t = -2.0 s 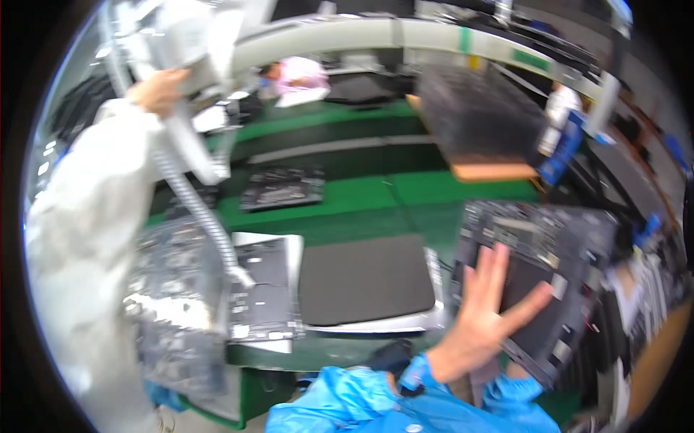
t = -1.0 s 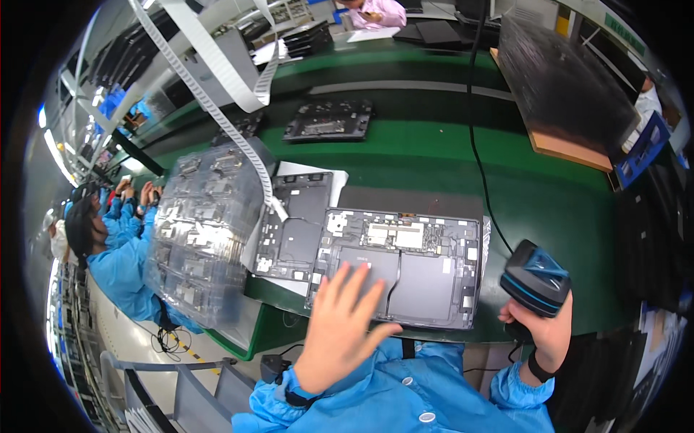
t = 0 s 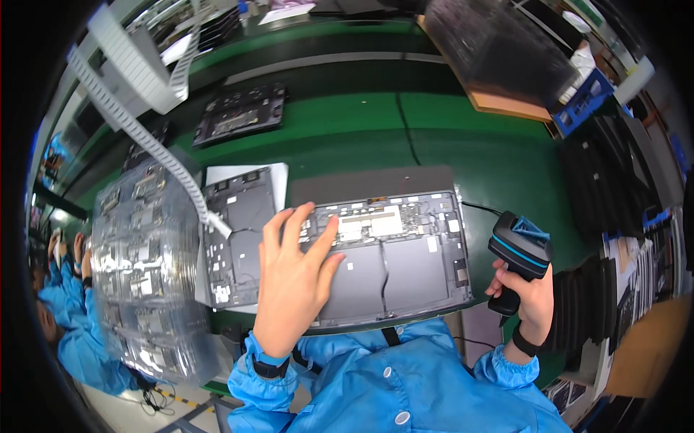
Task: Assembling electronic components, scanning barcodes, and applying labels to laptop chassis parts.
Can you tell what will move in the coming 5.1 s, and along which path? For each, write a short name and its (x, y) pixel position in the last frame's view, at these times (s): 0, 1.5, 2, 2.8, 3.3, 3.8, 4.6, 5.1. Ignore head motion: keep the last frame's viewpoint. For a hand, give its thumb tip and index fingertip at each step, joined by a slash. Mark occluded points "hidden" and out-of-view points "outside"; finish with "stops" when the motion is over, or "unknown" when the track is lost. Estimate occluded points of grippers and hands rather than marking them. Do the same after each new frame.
black and blue barcode scanner: (518, 254) (467, 236) (469, 245) (468, 249) (466, 245) (466, 245) (467, 247) (473, 241)
small circuit board: (377, 224) (406, 219) (402, 222) (394, 223) (391, 223) (393, 224) (396, 221) (386, 218)
left hand: (335, 258)/(336, 225) (386, 237)/(402, 203) (380, 241)/(398, 211) (365, 215)/(377, 194) (366, 207)/(375, 197) (365, 215)/(376, 201) (363, 206)/(380, 196) (367, 209)/(385, 201)
right hand: (498, 272)/(500, 260) (455, 257)/(463, 237) (457, 263)/(465, 241) stops

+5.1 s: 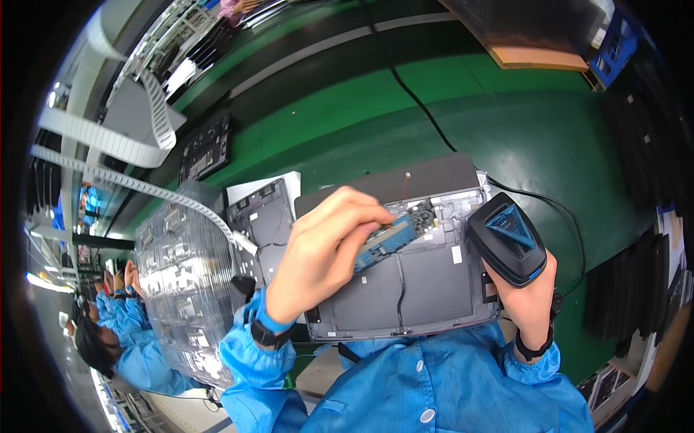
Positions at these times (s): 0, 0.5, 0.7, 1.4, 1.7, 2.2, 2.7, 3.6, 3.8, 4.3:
black and blue barcode scanner: (506, 240) (509, 258) (462, 273) (467, 280) (408, 304) (504, 254) (497, 216) (565, 175) (561, 167) (560, 190)
gray laptop chassis: (401, 268) (401, 268) (401, 268) (401, 268) (401, 268) (401, 263) (383, 244) (323, 96) stops
small circuit board: (390, 235) (396, 239) (396, 239) (401, 195) (383, 183) (320, 92) stops
black foam pad: (401, 182) (401, 182) (401, 182) (401, 182) (401, 182) (401, 182) (352, 172) hidden hidden hidden
white barcode label strip: (146, 188) (146, 188) (146, 188) (146, 188) (146, 188) (146, 188) (146, 188) (146, 188) (127, 175) (114, 311)
left hand: (368, 226)/(385, 216) (346, 221)/(361, 205) (290, 272)/(286, 257) (351, 237)/(350, 225) (314, 226)/(318, 216) (320, 293)/(302, 264) (317, 291)/(290, 255) (257, 186)/(256, 186) (242, 230)/(240, 236) (293, 310)/(278, 313)
right hand: (488, 267)/(495, 240) (495, 287)/(507, 269) (464, 300)/(474, 279) (455, 318)/(466, 294) (411, 337)/(413, 318) (489, 282)/(505, 260) (479, 248)/(482, 224) (560, 185)/(571, 190) (577, 175)/(589, 175) (285, 341)/(287, 307)

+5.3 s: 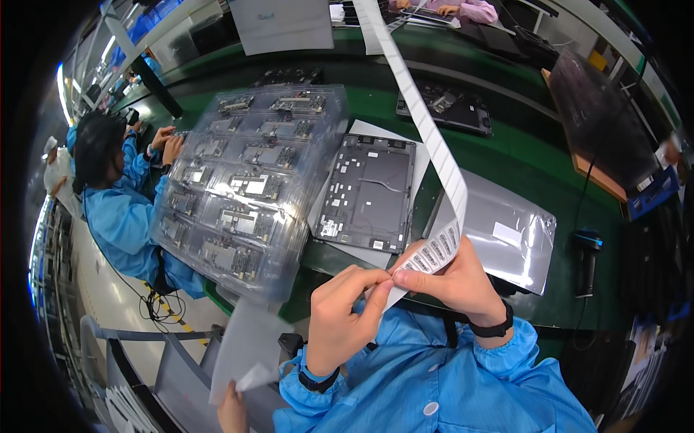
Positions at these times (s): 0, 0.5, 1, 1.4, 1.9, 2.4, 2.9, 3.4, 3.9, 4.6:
white barcode label strip: (428, 135) (438, 128) (421, 135) (410, 116) (345, 171) (360, 147) (343, 137) (346, 122) (368, 26) (368, 26)
left hand: (383, 284)/(381, 282) (309, 318)/(307, 315) (191, 353)/(190, 340) (257, 279)/(257, 279) (366, 331)/(358, 328) (388, 311)/(391, 300) (373, 293)/(370, 283) (383, 280)/(391, 272) (372, 265)/(374, 257) (410, 241)/(395, 250)
right hand: (398, 278)/(393, 269) (413, 249)/(415, 241) (420, 271)/(415, 259) (436, 280)/(435, 270) (397, 310)/(401, 304) (408, 309)/(408, 298) (494, 260)/(492, 261) (411, 294)/(407, 271) (516, 249)/(512, 253) (580, 254)/(588, 266)

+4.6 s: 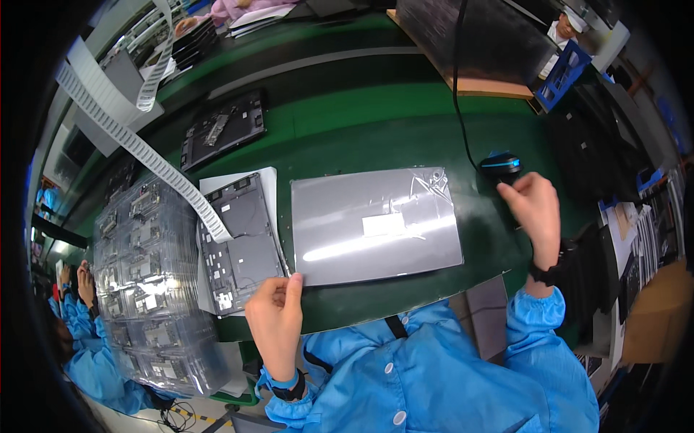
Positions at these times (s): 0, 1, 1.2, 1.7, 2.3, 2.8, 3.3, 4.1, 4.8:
black and blue barcode scanner: (501, 169) (466, 230) (463, 226) (560, 209) (566, 197) (555, 192) (514, 204) (432, 246) (465, 212)
gray laptop chassis: (375, 225) (367, 206) (367, 204) (306, 159) (456, 197) (447, 206) (401, 218) (390, 218) (373, 217)
small circuit board: hidden hidden hidden hidden (339, 224) (341, 214) (281, 195) (344, 206) (377, 206)
left hand: (296, 276)/(290, 289) (351, 249)/(292, 233) (359, 237)/(287, 222) (294, 220)/(184, 205) (495, 258)/(536, 239) (332, 196)/(309, 218) (269, 192)/(279, 202) (346, 192)/(327, 192) (306, 233)/(286, 221)
right hand: (503, 187)/(519, 194) (469, 265)/(461, 249) (466, 262)/(457, 245) (536, 223)/(540, 220) (553, 205)/(546, 186) (525, 212)/(528, 183) (479, 225)/(488, 198) (422, 279)/(419, 253) (446, 239)/(448, 219)

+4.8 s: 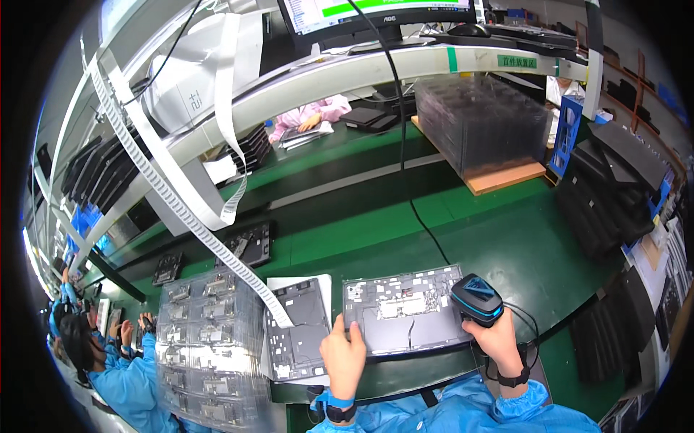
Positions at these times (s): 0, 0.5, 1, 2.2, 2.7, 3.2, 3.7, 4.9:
black and blue barcode scanner: (477, 300) (494, 289) (530, 253) (521, 265) (521, 265) (521, 265) (527, 250) (482, 291)
gray laptop chassis: (406, 312) (346, 259) (355, 223) (326, 239) stops
small circuit board: (410, 303) (357, 278) (340, 227) stops
gray laptop chassis: hidden (405, 314) (405, 314) (405, 314) (405, 314) (405, 314) (405, 314) (393, 306)
white barcode label strip: (184, 216) (184, 216) (184, 216) (248, 262) (208, 252) stops
left hand: (354, 325)/(339, 316) (283, 268)/(277, 253) (311, 232)/(300, 227) (322, 362)/(319, 359) (316, 373)/(307, 365) (363, 340)/(349, 342) (348, 329)/(342, 332) (337, 340)/(324, 315)
right hand: (466, 323)/(468, 307) (478, 314)/(483, 294) (531, 266)/(538, 268) (327, 366)/(323, 356) (413, 322)/(418, 327) (427, 320)/(438, 321) (528, 263)/(532, 263) (464, 306)/(468, 283)

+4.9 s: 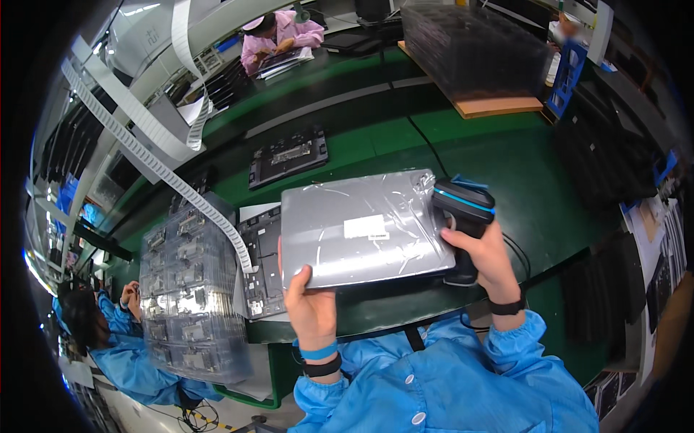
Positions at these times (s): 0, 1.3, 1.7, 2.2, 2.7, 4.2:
black and blue barcode scanner: (464, 214) (514, 219) (533, 215) (534, 213) (549, 219) (422, 249)
gray laptop chassis: (367, 229) (283, 172) (441, 235) (437, 241) (449, 245) (375, 246)
left hand: (304, 268)/(292, 240) (336, 269)/(329, 243) (453, 270)/(485, 236) (347, 234)/(338, 198) (346, 243)/(339, 204) (329, 214)/(325, 200)
right hand: (445, 232)/(451, 208) (502, 235)/(501, 227) (522, 234)/(518, 217) (513, 239)/(521, 212) (523, 241)/(532, 214) (418, 277)/(421, 270)

